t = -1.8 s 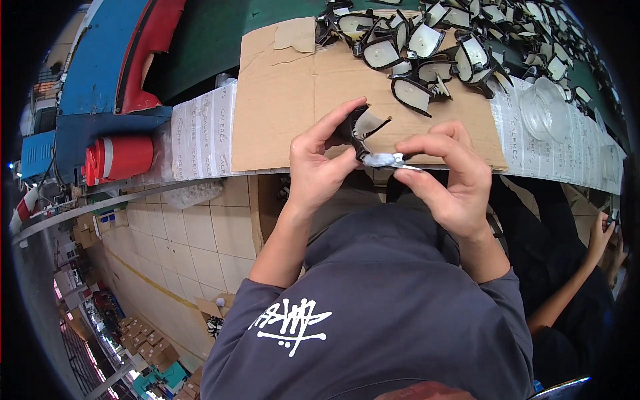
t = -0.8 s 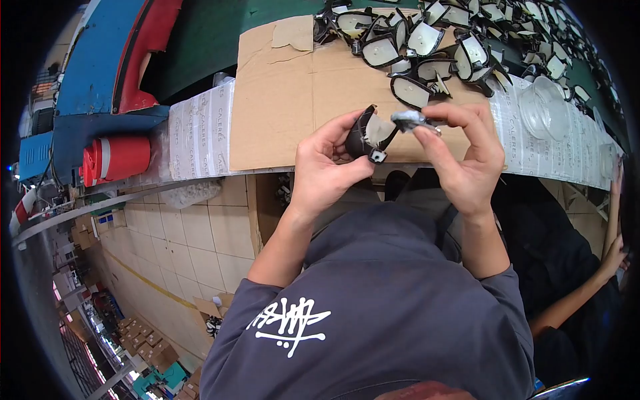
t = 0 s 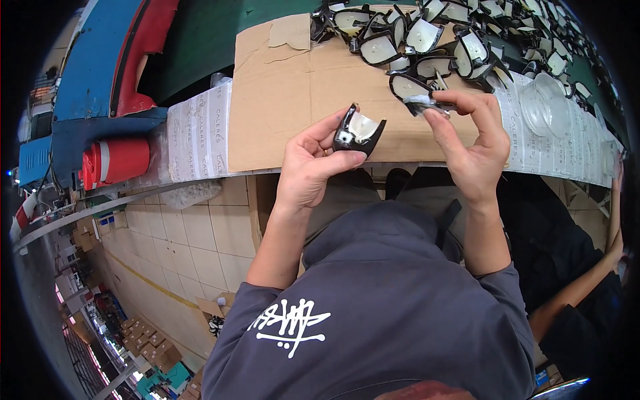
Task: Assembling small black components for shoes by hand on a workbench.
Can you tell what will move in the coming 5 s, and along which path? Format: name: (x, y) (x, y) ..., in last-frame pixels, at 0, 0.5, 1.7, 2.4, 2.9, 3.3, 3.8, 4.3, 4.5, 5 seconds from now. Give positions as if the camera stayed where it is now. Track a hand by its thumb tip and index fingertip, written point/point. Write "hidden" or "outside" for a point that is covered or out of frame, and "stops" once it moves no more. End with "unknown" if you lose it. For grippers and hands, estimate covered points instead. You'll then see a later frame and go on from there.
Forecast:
metal clipper-like tool with white wrapping: (424, 103) (469, 110) (406, 124) (416, 146) (402, 124) (426, 112) (402, 133) (453, 109) (475, 111) (479, 113)
black shoe heel with white inside: (358, 132) (275, 191) hidden hidden hidden hidden hidden hidden hidden hidden
black shoe heel with white inside: (406, 86) (406, 86) (372, 127) (368, 125) (372, 141) (376, 134) (369, 132) (278, 191) (268, 206) hidden
left hand: (360, 159)/(351, 110) (255, 190)/(239, 147) (377, 145)/(371, 107) (372, 142)/(363, 105) (376, 159)/(378, 116) (378, 158)/(368, 117) (374, 159)/(364, 114) (264, 210)/(279, 172) (245, 216)/(247, 182) (428, 93)/(432, 74)
right hand: (432, 116)/(440, 98) (482, 112)/(480, 96) (415, 140)/(425, 120) (424, 166)/(433, 140) (412, 138)/(421, 118) (433, 124)/(444, 107) (411, 147)/(420, 130) (463, 116)/(465, 102) (488, 114)/(483, 101) (495, 116)/(488, 102)

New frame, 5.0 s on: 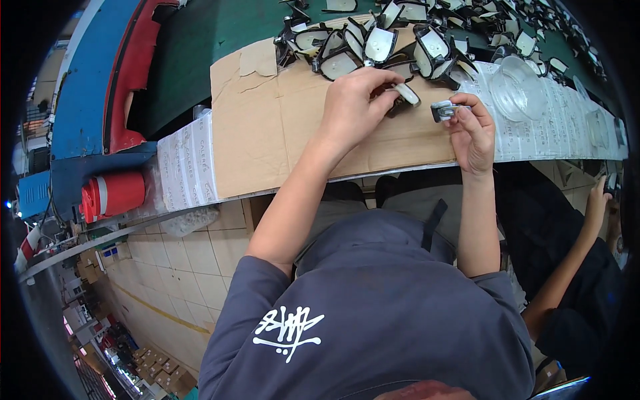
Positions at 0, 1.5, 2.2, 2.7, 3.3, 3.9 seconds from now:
metal clipper-like tool with white wrapping: (446, 110) (363, 167) (371, 127) (362, 148) (397, 112) (404, 100)
black shoe heel with white inside: (402, 98) (334, 132) (349, 150) (346, 141) (342, 146) (256, 219)
left hand: (392, 99)/(394, 79) (318, 140)/(322, 118) (332, 152)/(341, 132) (324, 147)/(334, 125) (312, 148)/(327, 130) (232, 221)/(233, 207)
right hand: (462, 110)/(455, 97) (381, 176)/(382, 152) (382, 139)/(387, 120) (376, 160)/(382, 143) (405, 121)/(412, 108) (416, 102)/(416, 91)

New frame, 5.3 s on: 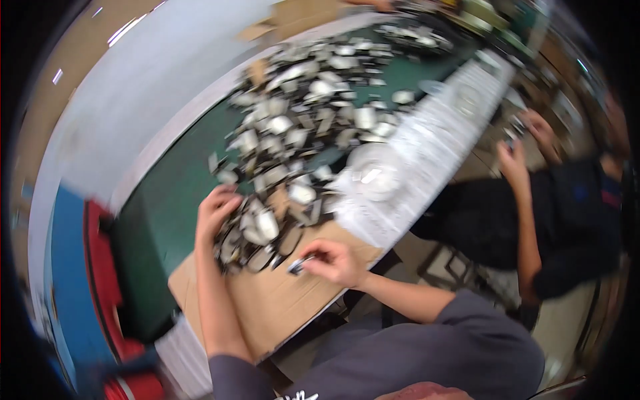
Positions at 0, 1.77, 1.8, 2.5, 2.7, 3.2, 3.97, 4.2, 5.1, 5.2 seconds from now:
metal clipper-like tool with white wrapping: (299, 265) (288, 263) (289, 264) (288, 266) (288, 264) (289, 262) (290, 258) (288, 259) (290, 249) (293, 251)
bunch of black shoe heels: (250, 232) (266, 268) (266, 268) (271, 263) stops
black shoe heel with white inside: hidden hidden hidden (245, 317) (241, 317) (214, 313) (216, 308) (220, 310) (226, 306) (228, 304)
left hand: (237, 203)/(238, 200) (242, 297)/(228, 272) (244, 298)/(229, 271) (266, 323)/(243, 298) (260, 316)/(239, 297) (197, 322)/(201, 308) (211, 311)/(214, 307) (216, 315)/(215, 311) (228, 316)/(221, 304) (230, 315)/(222, 302)
right hand: (306, 266)/(301, 257) (295, 265)/(292, 258) (295, 265)/(292, 257) (296, 266)/(294, 259) (295, 265)/(293, 258) (295, 264)/(293, 257) (293, 258)/(291, 252) (293, 257)/(291, 252) (298, 243)/(295, 242) unknown

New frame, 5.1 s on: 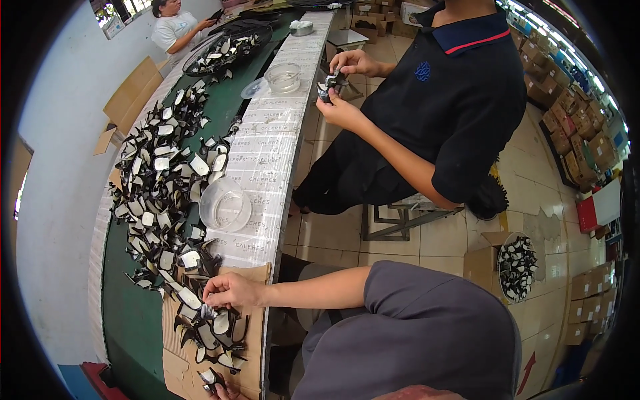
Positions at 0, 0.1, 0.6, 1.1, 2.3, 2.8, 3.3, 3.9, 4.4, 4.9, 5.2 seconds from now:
metal clipper-like tool with white wrapping: (207, 310) (209, 310) (223, 309) (229, 361) (231, 360) (230, 353) (228, 347) (229, 361) (221, 337) (222, 276) (224, 282)
black shoe heel with white inside: (211, 379) (211, 377) (223, 363) (237, 368) (246, 369) (244, 366) (240, 367) (240, 373) (246, 389) hidden hidden
left hand: (217, 386)/(207, 380) (217, 384)/(207, 378) (238, 371)/(219, 367) (245, 366)/(223, 365) (258, 371)/(230, 363) (259, 370)/(230, 363) (254, 371)/(228, 364) (253, 377)/(230, 371) (260, 394)/(235, 386) outside (239, 365)/(225, 363)

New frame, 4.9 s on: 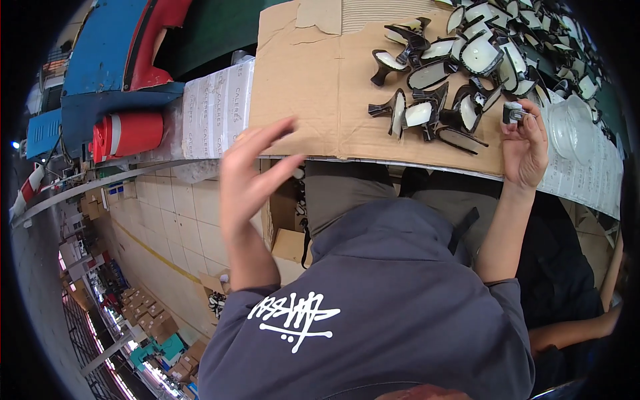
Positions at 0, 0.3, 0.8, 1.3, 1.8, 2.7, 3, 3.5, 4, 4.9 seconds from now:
metal clipper-like tool with white wrapping: (513, 112) (504, 112) (504, 115) (507, 113) (418, 134) (414, 149) (408, 136) (413, 148) (438, 122) (521, 102)
black shoe heel with white inside: (392, 111) (390, 110) (371, 138) (365, 106) (380, 129) (380, 147) (381, 155) (383, 145) (399, 156) (354, 100)
left hand: (299, 160)/(291, 120) (376, 120)/(374, 98) (371, 115)/(359, 107) (344, 106)/(342, 88) (383, 147)/(358, 93) (381, 161)/(378, 113) (383, 167)/(382, 121) (382, 166)/(373, 115) (370, 176)/(358, 118) (338, 111)/(357, 88)
right hand: (529, 119)/(519, 99) (520, 119)/(512, 99) (521, 121)/(513, 102) (524, 121)/(515, 101) (428, 152)/(438, 128) (427, 167)/(437, 142) (420, 155)/(426, 137) (425, 161)/(433, 143) (447, 137)/(459, 123) (535, 112)/(531, 98)

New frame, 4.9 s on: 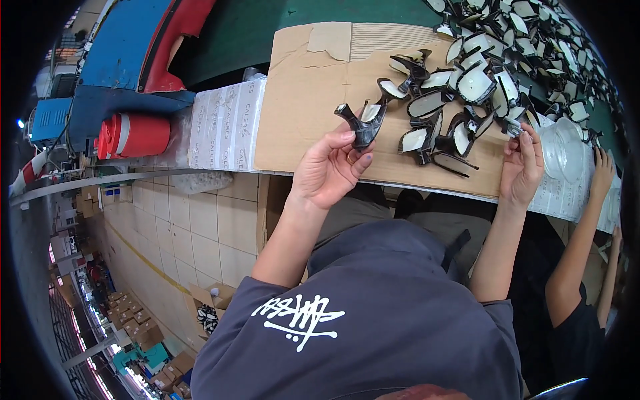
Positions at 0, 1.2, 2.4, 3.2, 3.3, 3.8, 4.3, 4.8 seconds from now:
metal clipper-like tool with white wrapping: (513, 128) (514, 131) (509, 129) (431, 156) (421, 150) (406, 165) (407, 155) (422, 150)
black shoe heel with white inside: (363, 124) (327, 124) hidden hidden hidden hidden hidden hidden
black shoe heel with white inside: (415, 141) (415, 141) (415, 141) (386, 142) (385, 144) (386, 150) stops
left hand: (344, 134)/(362, 113) (318, 145)/(318, 110) (364, 165)/(367, 133) (369, 137)/(383, 118) (368, 145)/(383, 121) (370, 152)/(384, 127) (376, 156)/(388, 132) (370, 153)/(382, 130)
right hand: (526, 138)/(523, 124) (526, 141)/(524, 127) (521, 139)/(520, 125) (439, 169)/(449, 148) (429, 166)/(439, 147) (414, 180)/(424, 158) (418, 168)/(427, 151) (431, 162)/(442, 146)

